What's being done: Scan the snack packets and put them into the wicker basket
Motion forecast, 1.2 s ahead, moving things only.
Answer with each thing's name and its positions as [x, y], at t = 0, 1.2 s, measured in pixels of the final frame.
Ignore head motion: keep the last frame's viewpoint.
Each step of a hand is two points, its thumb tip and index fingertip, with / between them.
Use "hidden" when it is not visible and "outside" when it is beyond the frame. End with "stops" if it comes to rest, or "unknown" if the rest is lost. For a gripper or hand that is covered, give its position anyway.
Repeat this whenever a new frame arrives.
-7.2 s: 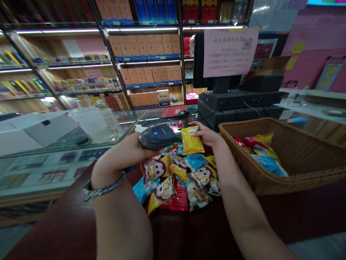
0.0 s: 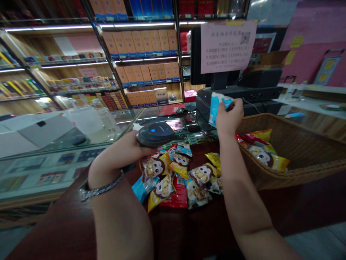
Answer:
blue snack packet: [219, 110] [247, 135]
right hand: [224, 102]/[225, 103] [207, 156]/[202, 157]

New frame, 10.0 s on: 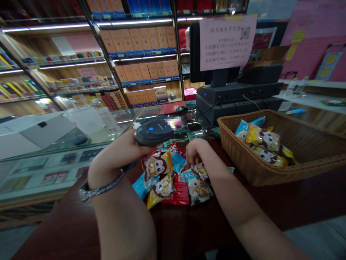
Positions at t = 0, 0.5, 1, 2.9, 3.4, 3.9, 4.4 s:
black handheld barcode scanner: [154, 132] [154, 132] [157, 135] hidden [164, 140] [161, 139] [164, 137]
yellow snack packet: [201, 171] [200, 160] [194, 136] [302, 148] stops
blue snack packet: hidden [217, 178] [217, 178] [217, 178] [217, 178] [205, 166] [200, 146]

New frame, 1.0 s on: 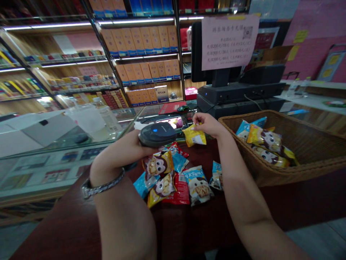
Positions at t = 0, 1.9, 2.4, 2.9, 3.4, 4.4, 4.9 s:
black handheld barcode scanner: [158, 134] hidden [165, 139] [162, 139] [165, 136] [167, 139] [157, 131]
yellow snack packet: [195, 136] [305, 149] stops
blue snack packet: [217, 176] [217, 176] [217, 176] [205, 166] [200, 146] [197, 128] [241, 106]
right hand: [193, 130]/[195, 125] [202, 137]/[206, 137] [212, 170]/[216, 166] [205, 155]/[203, 153] [206, 141]/[204, 136] [204, 114]/[201, 108] [252, 101]/[244, 94]

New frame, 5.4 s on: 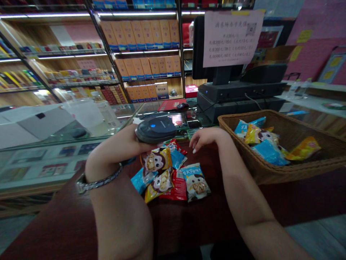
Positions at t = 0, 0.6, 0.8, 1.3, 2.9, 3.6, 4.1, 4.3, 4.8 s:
black handheld barcode scanner: [156, 129] [156, 130] [158, 129] [161, 132] [151, 126] [149, 125] [167, 133] [173, 136] [180, 164]
blue snack packet: [196, 182] [197, 174] [200, 163] [193, 136] [273, 139] stops
yellow snack packet: [157, 160] [157, 160] [157, 160] [157, 160] [157, 160] [157, 152] [192, 139] [197, 141] [193, 143]
left hand: [160, 147]/[164, 134] [159, 147]/[165, 133] [161, 146]/[166, 134] [162, 149]/[168, 137] [159, 142]/[161, 130] [155, 143]/[155, 136] unknown
right hand: [195, 153]/[192, 148] [194, 166]/[190, 161] [198, 152]/[195, 150] [196, 128]/[198, 126] [209, 107]/[208, 97] [155, 161]/[155, 144] [192, 134]/[190, 134] [196, 140]/[194, 138] [189, 150]/[196, 140]

